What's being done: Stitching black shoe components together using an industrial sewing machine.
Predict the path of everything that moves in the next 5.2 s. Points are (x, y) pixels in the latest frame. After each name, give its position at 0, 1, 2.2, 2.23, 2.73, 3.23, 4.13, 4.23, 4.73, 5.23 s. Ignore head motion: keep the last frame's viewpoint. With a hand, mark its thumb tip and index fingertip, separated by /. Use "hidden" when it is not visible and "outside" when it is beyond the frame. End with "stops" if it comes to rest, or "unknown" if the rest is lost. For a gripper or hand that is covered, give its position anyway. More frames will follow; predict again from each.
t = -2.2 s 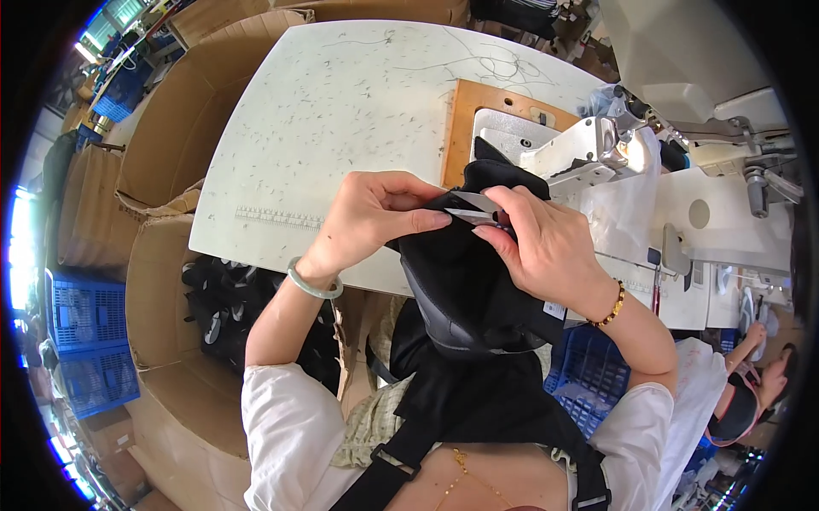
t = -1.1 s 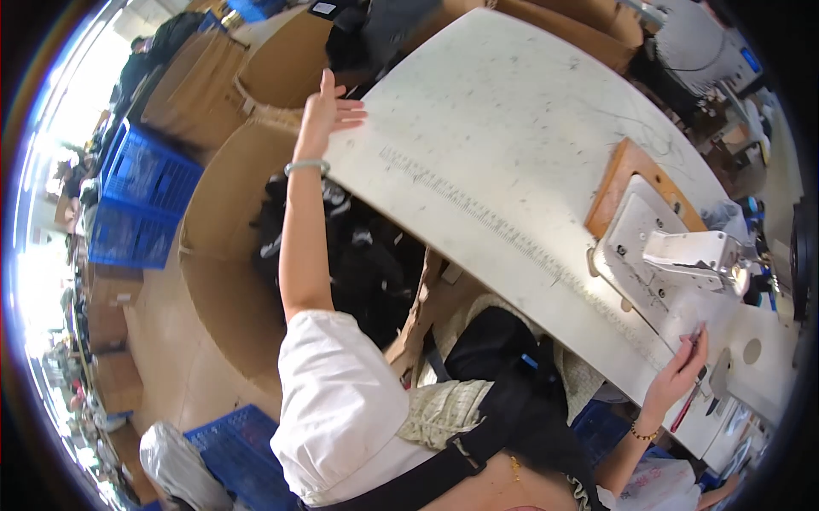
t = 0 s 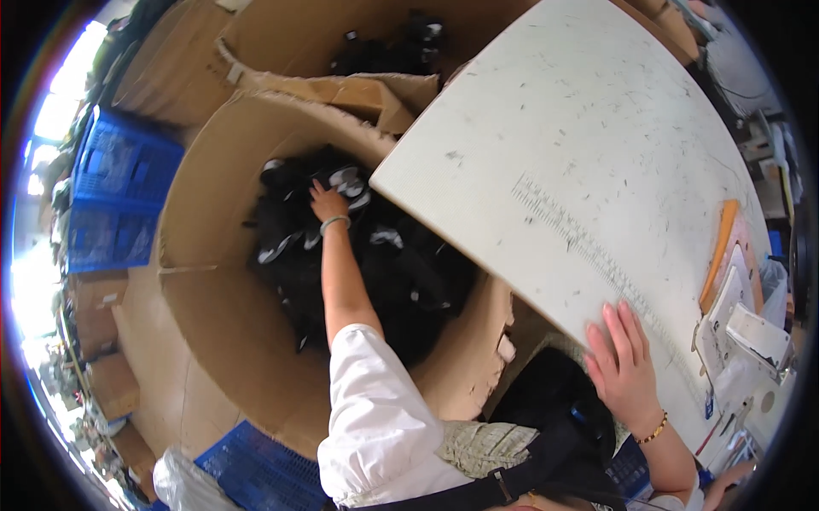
black shoe upper with white label: hidden (295, 334) (730, 402) (729, 402) (728, 403) (745, 384) (657, 392) (648, 393) (646, 422) (663, 421)
left hand: (336, 193)/(331, 187) (154, 351)/(150, 305) (693, 413)/(716, 417) (692, 411)/(716, 417) (695, 412)/(711, 426) (714, 373)/(727, 387) (684, 357)/(738, 266) (681, 365)/(743, 275) (680, 398)/(703, 358) (692, 381)/(690, 360)
right hand: (601, 351)/(594, 326) (586, 399)/(629, 320) (695, 456)/(707, 443) (694, 457)/(707, 443) (680, 460)/(696, 441) (674, 472)/(706, 448) (657, 368)/(660, 348) (644, 367)/(647, 348) (655, 385)/(656, 368) (665, 410)/(666, 393)

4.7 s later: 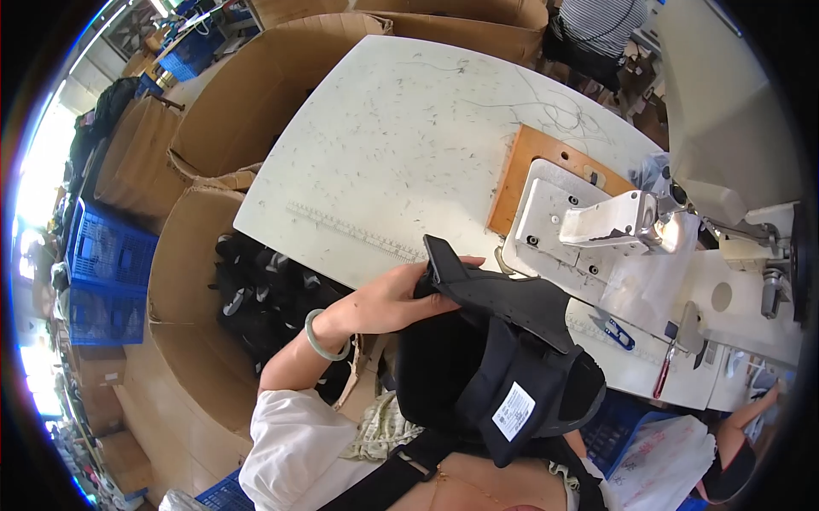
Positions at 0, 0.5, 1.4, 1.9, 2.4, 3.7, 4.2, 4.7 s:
black shoe upper with white label: (496, 355) (522, 352) (521, 341) (516, 348) (516, 312) (599, 183) (606, 196) (615, 204)
left hand: (452, 303)/(478, 264) (489, 291)/(491, 275) (516, 289)/(510, 260) (505, 283)/(498, 257) (509, 237)/(522, 214) (600, 142)/(615, 122) (588, 167)/(594, 163) (593, 180)/(608, 170)
right hand: (532, 328)/(523, 310) (547, 347)/(539, 329) (561, 302)/(551, 275) (549, 287)/(559, 271) (582, 284)/(610, 267) (672, 214)/(673, 197) (671, 229)/(672, 213) (669, 238)/(669, 214)

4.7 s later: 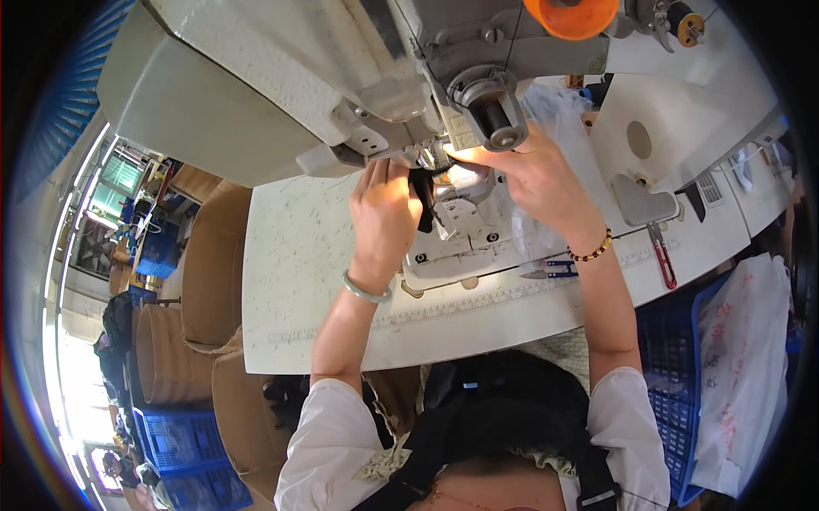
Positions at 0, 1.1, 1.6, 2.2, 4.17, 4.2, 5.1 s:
black shoe upper with white label: (425, 189) (447, 207) (447, 207) (447, 203) (427, 200) (427, 200) (484, 138)
left hand: (407, 184)/(406, 167) (398, 219)/(415, 176) (409, 214)/(415, 181) (407, 213)/(415, 179) (398, 197)/(408, 181) (397, 198)/(408, 182) (404, 145)/(393, 133)
right hand: (502, 162)/(463, 151) (504, 216)/(480, 196) (504, 220)/(479, 202) (513, 209)/(482, 194) (512, 172)/(487, 162) (511, 172)/(487, 163) (464, 139)/(472, 85)

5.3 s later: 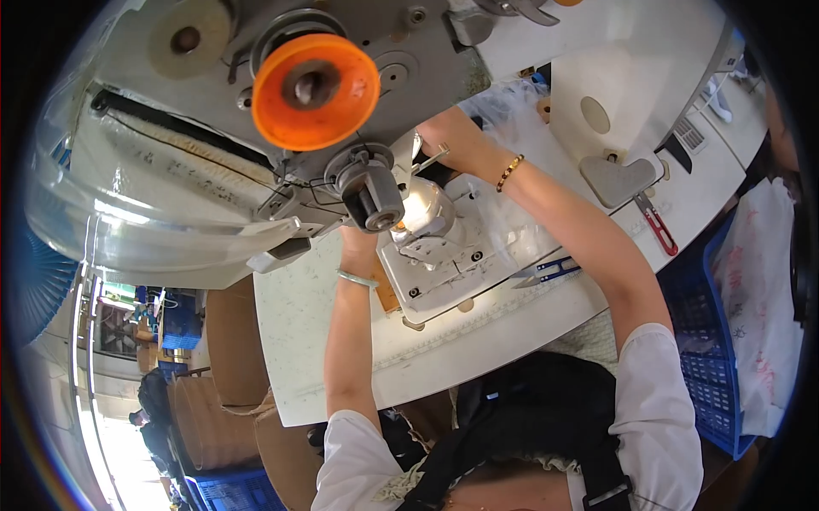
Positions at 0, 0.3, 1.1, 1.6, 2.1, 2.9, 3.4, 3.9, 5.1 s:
black shoe upper with white label: (439, 168) (440, 178) (377, 227) (406, 224) (416, 236) (421, 240) (419, 247) (411, 236) (412, 240)
left hand: (359, 190)/(357, 182) (366, 194)/(345, 183) (365, 226)/(363, 216) (379, 244)/(382, 232) (387, 255)/(396, 244) (388, 256)/(398, 244) (385, 259)/(392, 249) (380, 258)/(389, 242) (384, 249)/(387, 244)
right hand: (414, 135)/(391, 114) (415, 158)/(402, 145) (434, 186)/(415, 177) (442, 191)/(420, 184) (454, 203)/(441, 198) (453, 199)/(437, 193) (448, 199)/(430, 199) (438, 244)/(438, 214) (434, 238)/(435, 222)

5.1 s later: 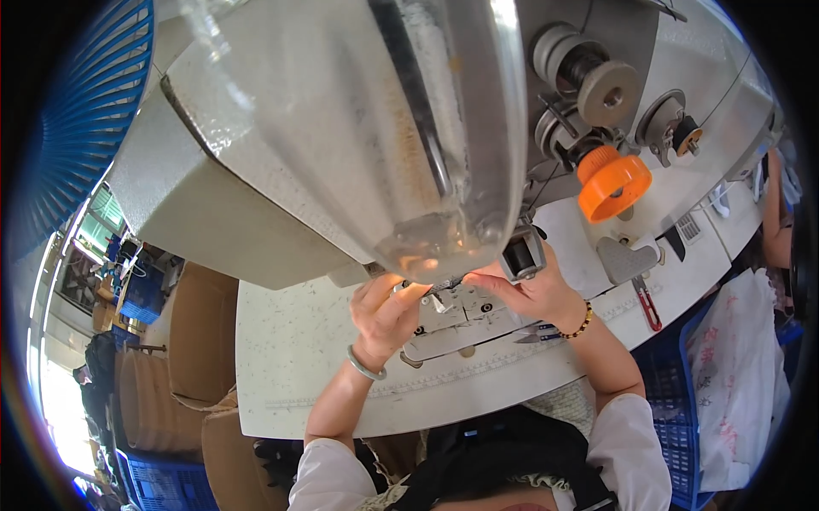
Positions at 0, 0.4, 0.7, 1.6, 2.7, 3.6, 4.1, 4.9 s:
black shoe upper with white label: (448, 282) (437, 275) (421, 268) (416, 268) (321, 300) (439, 409) (427, 412) (414, 410)
blue-handled thread snips: (541, 333) (541, 333) (541, 333) (541, 333) (539, 340) (449, 337) (411, 368) (384, 367)
left hand: (413, 284)/(422, 280) (404, 275)/(414, 270) (402, 268)/(409, 264) (399, 264)/(407, 259) (257, 273)/(254, 277) (415, 332)/(402, 342) (400, 333)/(419, 315) (369, 384)/(374, 370)
right hand: (471, 285)/(479, 271) (470, 275)/(480, 265) (474, 269)/(483, 259) (470, 265)/(480, 255) (553, 348)/(543, 329) (471, 340)/(454, 317) (418, 382)/(401, 356) (396, 379)/(396, 356)

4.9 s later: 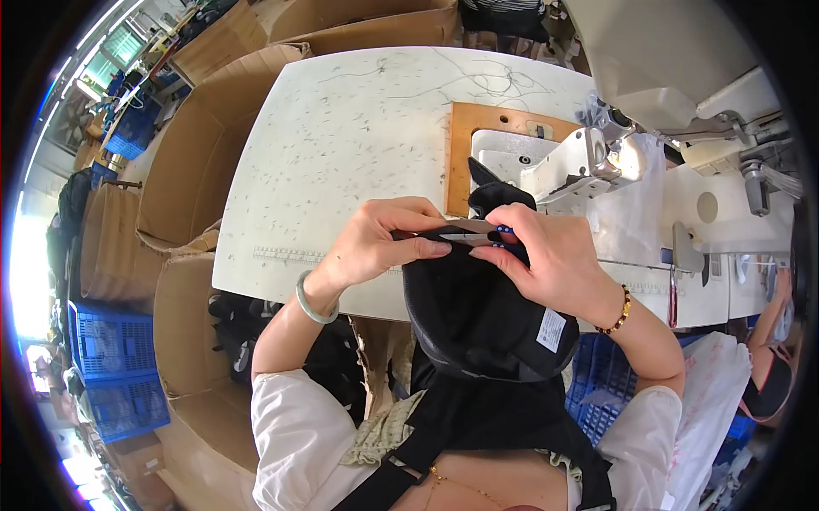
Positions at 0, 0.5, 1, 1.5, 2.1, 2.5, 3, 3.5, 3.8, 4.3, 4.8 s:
black shoe upper with white label: (484, 300) (475, 287) (197, 145) hidden hidden hidden hidden hidden hidden hidden hidden
black shoe upper with white label: hidden hidden hidden hidden (277, 389) (216, 340) (450, 254) (483, 250) (466, 242) (450, 231) (377, 148)
blue-handled thread snips: (486, 234) (537, 212) (617, 258) (629, 273) stops
left hand: (438, 251)/(447, 236) (426, 224)/(425, 218) (190, 214)/(198, 225) (325, 405)/(323, 412) (279, 383)/(283, 392) (192, 359)/(203, 370) (438, 344)/(460, 266) (461, 291)/(466, 257) (433, 268)/(433, 232) (402, 259)/(418, 236) (409, 199)/(383, 109)
right hand: (485, 255)/(502, 227) (513, 228)/(531, 190) (611, 262)/(620, 244) (514, 284)/(504, 266) (440, 301)/(417, 278) (401, 346)/(360, 353) (510, 304)/(514, 279) (519, 314)/(526, 273) (506, 309)/(517, 278) (477, 308)/(484, 282) (423, 164)/(408, 155)

